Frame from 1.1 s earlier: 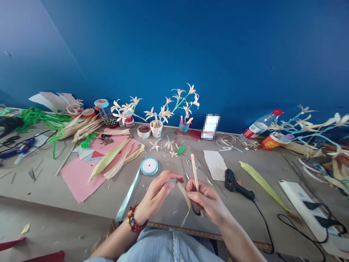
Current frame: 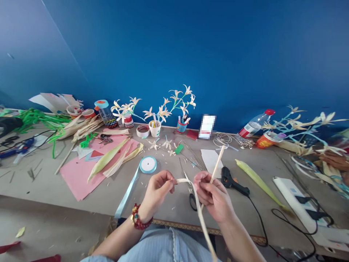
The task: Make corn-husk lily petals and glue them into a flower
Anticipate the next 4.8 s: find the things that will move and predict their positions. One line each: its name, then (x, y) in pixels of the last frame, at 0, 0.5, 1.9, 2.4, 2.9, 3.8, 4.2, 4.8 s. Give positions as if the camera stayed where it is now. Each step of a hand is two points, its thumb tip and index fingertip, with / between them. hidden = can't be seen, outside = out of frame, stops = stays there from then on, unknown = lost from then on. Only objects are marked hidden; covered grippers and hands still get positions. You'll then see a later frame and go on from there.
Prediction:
pale corn-husk strip: (195, 194) (179, 190) (141, 256) hidden hidden (160, 183) (162, 183) (175, 187)
wooden chopstick: (215, 170) (202, 179) (208, 182) stops
black-handled scissors: (191, 192) (191, 192) (191, 192) (191, 192) (191, 192) (193, 194) (199, 193) (193, 214)
left hand: (176, 179)/(174, 186) (176, 192)/(174, 201) outside outside (172, 219)/(175, 219) (165, 189)/(164, 192) (165, 185)/(162, 186) (175, 185)/(173, 186)
right hand: (199, 184)/(196, 180) (190, 194)/(187, 184) (183, 227)/(182, 235) unknown

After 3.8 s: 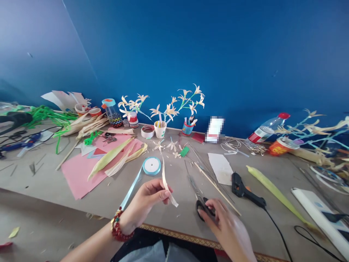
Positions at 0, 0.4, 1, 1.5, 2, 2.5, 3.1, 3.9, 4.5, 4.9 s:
pale corn-husk strip: (165, 183) (167, 183) (182, 188) (188, 189) (190, 188) (192, 189) (191, 188) (190, 205) (195, 209) (192, 197)
black-handled scissors: (200, 199) (207, 199) (203, 222) (206, 220) (208, 218) (209, 219) (211, 219) (231, 202) (223, 198) (196, 214)
left hand: (171, 190)/(170, 193) (171, 185)/(167, 187) (183, 186)/(180, 188) (189, 185)/(186, 188) (190, 184)/(188, 187) (193, 185)/(189, 188) (193, 186)/(190, 189) (189, 211)/(190, 226) (194, 210)/(191, 218) (189, 197)/(188, 205)
right hand: (200, 209)/(205, 209) (211, 206)/(214, 206) (214, 246)/(195, 236) (217, 243)/(198, 235) (222, 243)/(201, 237) (221, 243)/(203, 236) (215, 233)/(209, 238) (205, 208)/(209, 205) (205, 209)/(202, 205) (201, 240)/(191, 236)

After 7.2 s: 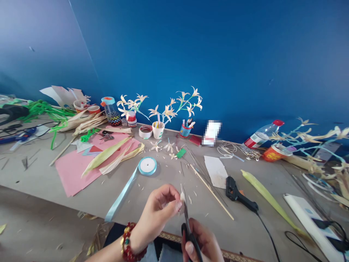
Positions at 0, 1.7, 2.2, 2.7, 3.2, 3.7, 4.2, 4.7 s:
pale corn-husk strip: (182, 199) (179, 204) (178, 209) (177, 212) (182, 217) (177, 201) (178, 194) (178, 191)
black-handled scissors: (187, 218) (189, 222) (195, 218) (201, 215) (208, 211) (214, 221) (187, 227) (185, 221)
left hand: (183, 200)/(179, 207) (182, 204)/(177, 209) (180, 207)/(174, 212) (179, 210)/(173, 214) (181, 211)/(184, 208) (180, 215)/(180, 220) (180, 203)/(177, 210) (179, 199)/(177, 205)

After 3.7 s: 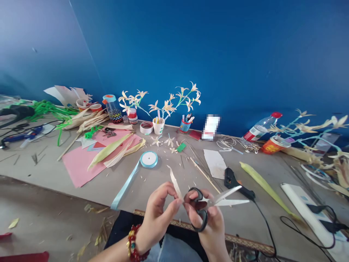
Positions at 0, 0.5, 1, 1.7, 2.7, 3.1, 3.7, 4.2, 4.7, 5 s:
pale corn-husk strip: (176, 187) (177, 180) (177, 178) (177, 177) (180, 180) (181, 182) (181, 185) (184, 195) (180, 193) (180, 185)
black-handled scissors: (210, 203) (186, 209) (184, 205) (186, 206) (188, 210) (188, 208) (192, 207) (205, 186) stops
left hand: (179, 198)/(179, 203) (179, 187)/(177, 194) (178, 184)/(176, 190) (178, 186)/(176, 194) (180, 195)/(178, 202) (181, 194)/(179, 201) (180, 186)/(178, 193) (178, 194)/(175, 198) (180, 189)/(176, 192) (179, 184)/(178, 185)
right hand: (186, 203)/(191, 199) (184, 228)/(183, 228) (184, 224)/(180, 225) (188, 226)/(185, 227) (188, 224)/(186, 229) (190, 224)/(188, 229) (191, 215)/(190, 225) (190, 196)/(191, 190) (184, 194)/(189, 190) (186, 189)/(191, 187)

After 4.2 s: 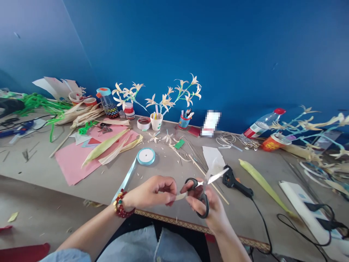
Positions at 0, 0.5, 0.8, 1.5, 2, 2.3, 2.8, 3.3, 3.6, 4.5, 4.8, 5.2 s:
pale corn-husk strip: (181, 196) (178, 194) (177, 186) (173, 178) (171, 179) (171, 179) (171, 179) (172, 178) (173, 179) (177, 186) stops
black-handled scissors: (204, 186) (202, 187) (203, 186) (183, 203) (182, 201) (183, 202) (184, 204) stops
left hand: (176, 196)/(172, 199) (177, 191)/(173, 193) (177, 185)/(175, 186) (174, 179)/(172, 185) (174, 180)/(171, 185) (174, 181)/(171, 185) (175, 183)/(170, 186) (177, 183)/(172, 186) (179, 183)/(174, 187) (177, 193)/(176, 196) stops
right hand: (188, 198)/(189, 190) (182, 195)/(187, 191) (183, 190)/(189, 188) (181, 217)/(180, 218) (181, 216)/(181, 218) (181, 218)/(184, 220) (183, 222)/(187, 223) (184, 222)/(191, 225) stops

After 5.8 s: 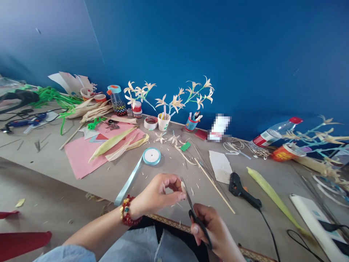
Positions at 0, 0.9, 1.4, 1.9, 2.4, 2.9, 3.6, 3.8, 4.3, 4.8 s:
pale corn-husk strip: (183, 187) (181, 188) (179, 190) (177, 188) (179, 174) (182, 167) (184, 164) (191, 164) (183, 165) (184, 166)
black-handled scissors: (192, 208) (200, 194) (195, 193) (193, 200) stops
left hand: (186, 195)/(183, 198) (185, 192)/(178, 191) (182, 188)/(176, 195) (180, 185)/(176, 192) (172, 173)/(174, 177) (170, 161)/(171, 165) (176, 162)/(179, 166) (174, 158)/(179, 160) (176, 161)/(180, 164) (181, 165)/(186, 168)
right hand: (190, 224)/(197, 228) (197, 201)/(207, 204) (197, 199)/(202, 197) (183, 181)/(183, 186) (183, 175)/(185, 179) (191, 168)/(191, 177) (192, 167)/(191, 173) (195, 167)/(195, 173) (191, 168)/(189, 171) (189, 168)/(187, 173)

